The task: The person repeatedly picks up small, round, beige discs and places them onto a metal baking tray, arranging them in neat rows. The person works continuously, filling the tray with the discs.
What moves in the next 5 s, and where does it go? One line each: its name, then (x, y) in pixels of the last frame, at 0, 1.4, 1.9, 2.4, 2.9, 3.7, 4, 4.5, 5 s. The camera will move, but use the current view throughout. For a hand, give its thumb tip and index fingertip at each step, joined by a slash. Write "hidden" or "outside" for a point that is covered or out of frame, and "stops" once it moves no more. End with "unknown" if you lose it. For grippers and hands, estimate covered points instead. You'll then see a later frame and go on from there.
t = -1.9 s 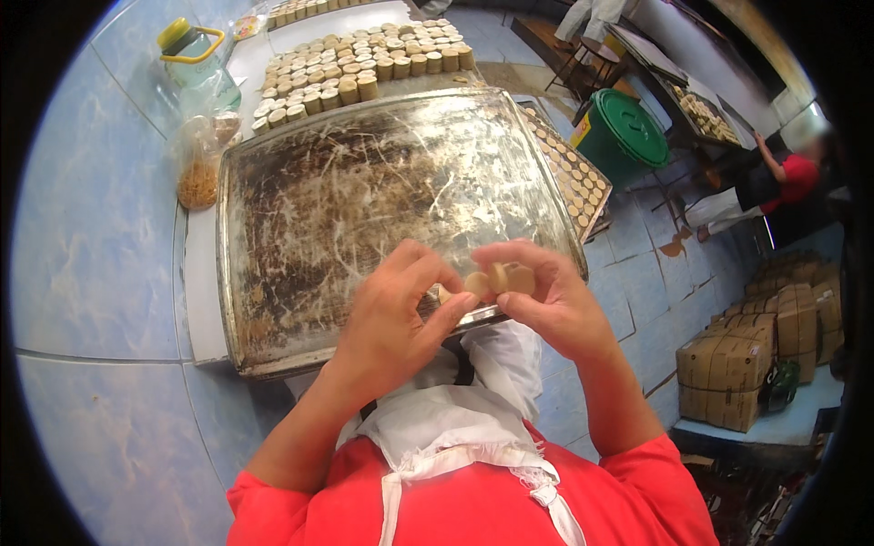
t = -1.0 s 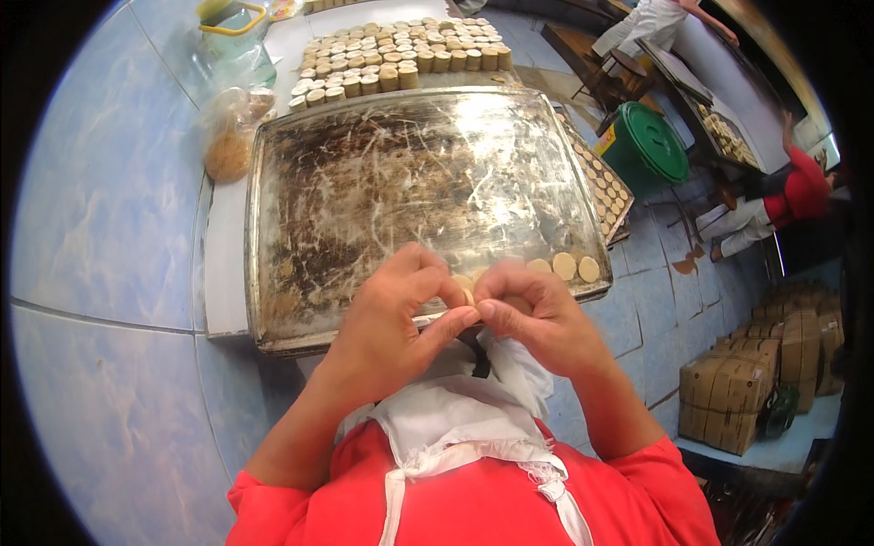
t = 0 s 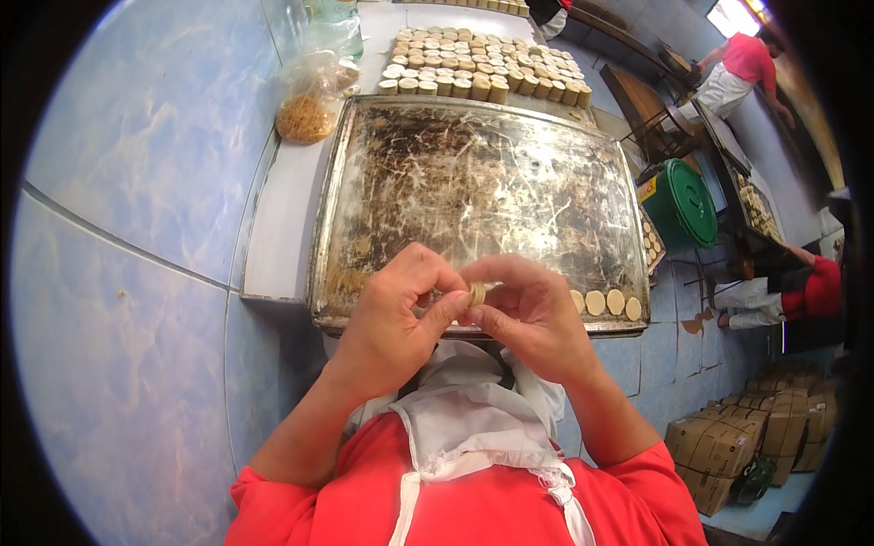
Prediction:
stack of beige discs: (477, 293) (389, 297) hidden hidden hidden hidden hidden hidden hidden
stack of beige discs: hidden hidden hidden hidden hidden (513, 98) (536, 90) (435, 190) (426, 198)
left hand: (456, 295)/(451, 294) (368, 311)/(359, 309) (352, 280)/(340, 275) (491, 287)/(468, 224) (291, 239)/(277, 221) (278, 263)/(261, 240) (301, 304)/(273, 281) (358, 232)/(350, 219) (386, 189)/(389, 210)
right hand: (475, 312)/(468, 272) (405, 304)/(411, 306) (388, 290)/(377, 276) (382, 401)/(336, 307) (496, 138)/(481, 74) (505, 103)/(518, 85) (525, 88)/(522, 82) (425, 184)/(417, 174) (426, 179)/(417, 187)

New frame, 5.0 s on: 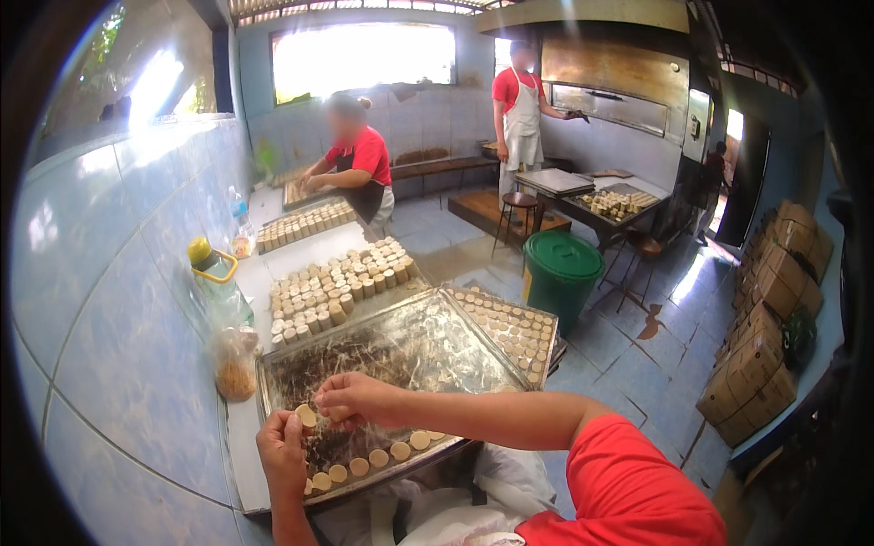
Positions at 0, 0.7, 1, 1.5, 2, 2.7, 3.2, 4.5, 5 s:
stack of beige discs: (324, 409) (337, 415) (348, 408) (348, 411) (368, 410) (363, 409) (359, 409) (400, 411) (416, 406)
left hand: (297, 414)/(306, 425) (333, 420)/(329, 426) (302, 420)/(303, 429) (292, 425)/(292, 434) (281, 439)/(279, 445) (337, 451)/(328, 446) (365, 423)/(352, 422) (394, 418)/(389, 418) (397, 424)/(389, 423)
right hand: (316, 399)/(317, 405) (338, 420)/(347, 421) (349, 413)/(358, 415) (350, 416)/(358, 419) (371, 410)/(376, 415) (374, 432)/(377, 426) (356, 408)/(346, 402) (403, 415)/(410, 417) (419, 410)/(422, 410)

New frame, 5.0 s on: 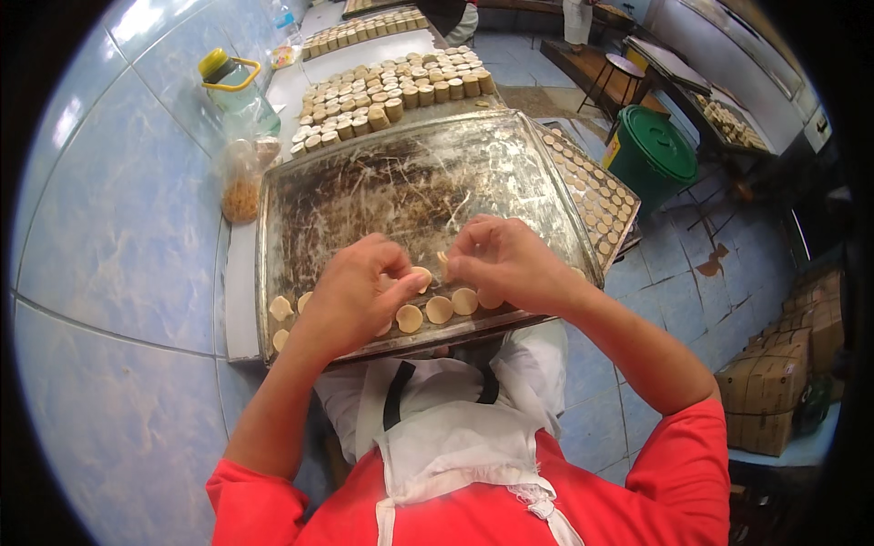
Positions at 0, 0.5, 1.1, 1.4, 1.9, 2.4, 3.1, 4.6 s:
stack of beige discs: (448, 259) (512, 242) (544, 227) (542, 234) (580, 240) (576, 213) (536, 213) (456, 222)
left hand: (415, 279)/(405, 275) (448, 261)/(437, 256) (489, 231)/(478, 236) (532, 235)/(518, 237) (568, 236)/(546, 240) (552, 205)/(529, 207) (529, 207)/(518, 217) (442, 227)/(438, 230)
right hand: (450, 267)/(454, 267) (501, 259)/(486, 239) (542, 238)/(531, 214) (539, 238)/(533, 221) (580, 245)/(570, 230) (576, 216)/(565, 201) (540, 215)/(538, 199) (461, 224)/(464, 226)

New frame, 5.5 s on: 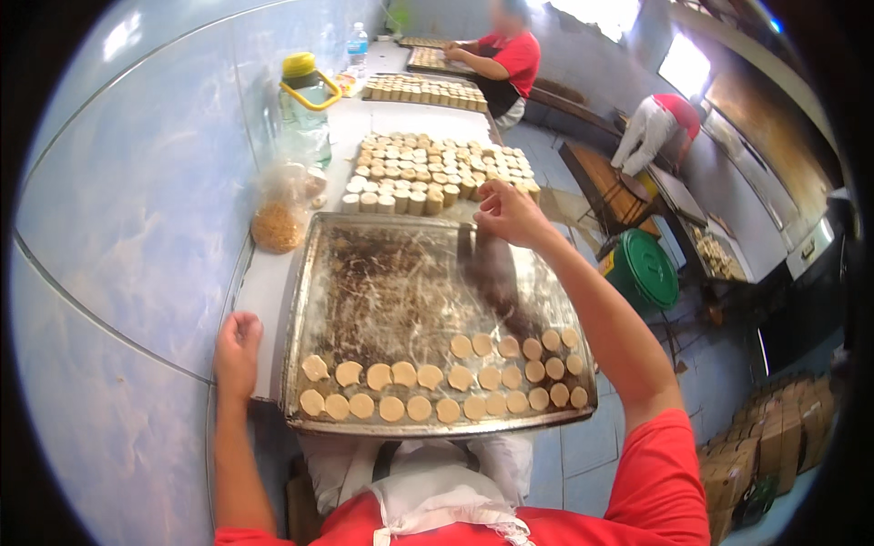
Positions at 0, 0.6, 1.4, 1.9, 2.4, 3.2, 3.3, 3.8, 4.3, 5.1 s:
stack of beige discs: hidden (451, 201) (439, 301) (461, 309) (426, 325) (374, 323) (380, 323) (350, 318) (357, 286) (380, 296)
left hand: (256, 317)/(255, 317) (271, 340)/(270, 338) (427, 302)/(418, 303) (424, 325)/(410, 324) (397, 326)/(384, 328) (362, 319)/(355, 320) (349, 323)/(339, 322) (318, 327)/(305, 327) (345, 292)/(340, 296) (371, 297)/(361, 300)
right hand: (477, 216)/(483, 196) (448, 203)/(455, 190) (434, 305)/(432, 289) (462, 312)/(455, 297) (425, 328)/(437, 321) (376, 326)/(381, 334) (376, 323)/(379, 330) (352, 320)/(346, 327) (357, 281)/(351, 271) (384, 298)/(386, 306)

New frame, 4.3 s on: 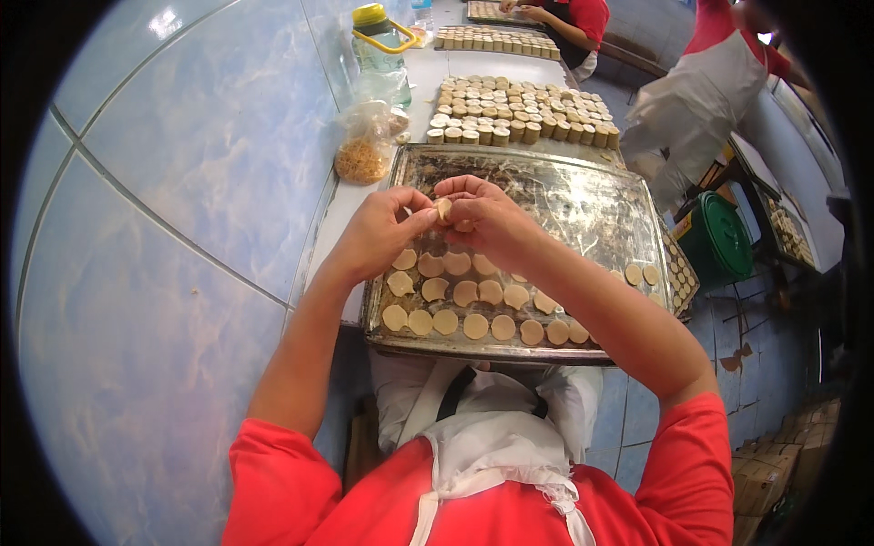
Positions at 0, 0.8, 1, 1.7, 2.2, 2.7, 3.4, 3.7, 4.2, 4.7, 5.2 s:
stack of beige discs: (445, 210) (468, 220) (491, 223) (534, 222) (533, 229) (552, 236) (595, 244) (616, 241) (624, 244) (639, 248) hidden
left hand: (433, 215)/(427, 221) (459, 220)/(448, 225) (454, 223)/(441, 222) (488, 228)/(470, 226) (524, 223)/(510, 229) (548, 232)/(528, 236) (567, 237)/(550, 240) (584, 231)/(569, 234) (622, 240)/(607, 240) (603, 236)/(590, 232) (614, 238)/(608, 232)
right hand: (445, 204)/(439, 196) (472, 222)/(473, 230) (487, 223)/(489, 230) (515, 228)/(506, 223) (533, 224)/(524, 224) (553, 239)/(546, 224) (595, 245)/(594, 230) (619, 237)/(617, 234) (629, 244)/(624, 250) (639, 249)/(634, 250) (651, 251)/(649, 252)

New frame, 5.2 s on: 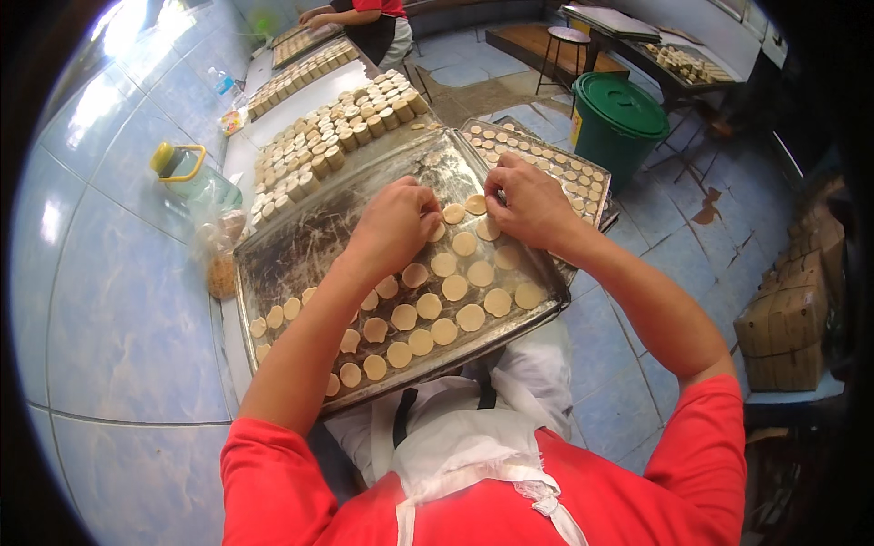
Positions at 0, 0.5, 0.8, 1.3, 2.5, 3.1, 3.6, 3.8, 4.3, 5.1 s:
stack of beige discs: hidden hidden (307, 184) (289, 201) (248, 278) (266, 286) (279, 280) (288, 276) (315, 260) (355, 235)
left hand: (436, 215)/(431, 211) (228, 294)/(231, 293) (248, 347)/(249, 344) (257, 350)/(255, 349) (248, 281)/(254, 286) (254, 290)/(251, 298) (276, 284)/(272, 290) (284, 273)/(282, 281) (306, 267)/(296, 274) (351, 238)/(345, 245)
right hand: (491, 196)/(494, 197) (431, 166)/(428, 148) (348, 160)/(346, 140) (297, 218)/(299, 182) (253, 281)/(256, 264) (264, 287)/(273, 278) (275, 279)/(285, 270) (286, 274)/(295, 269) (308, 258)/(316, 249) (360, 232)/(368, 221)

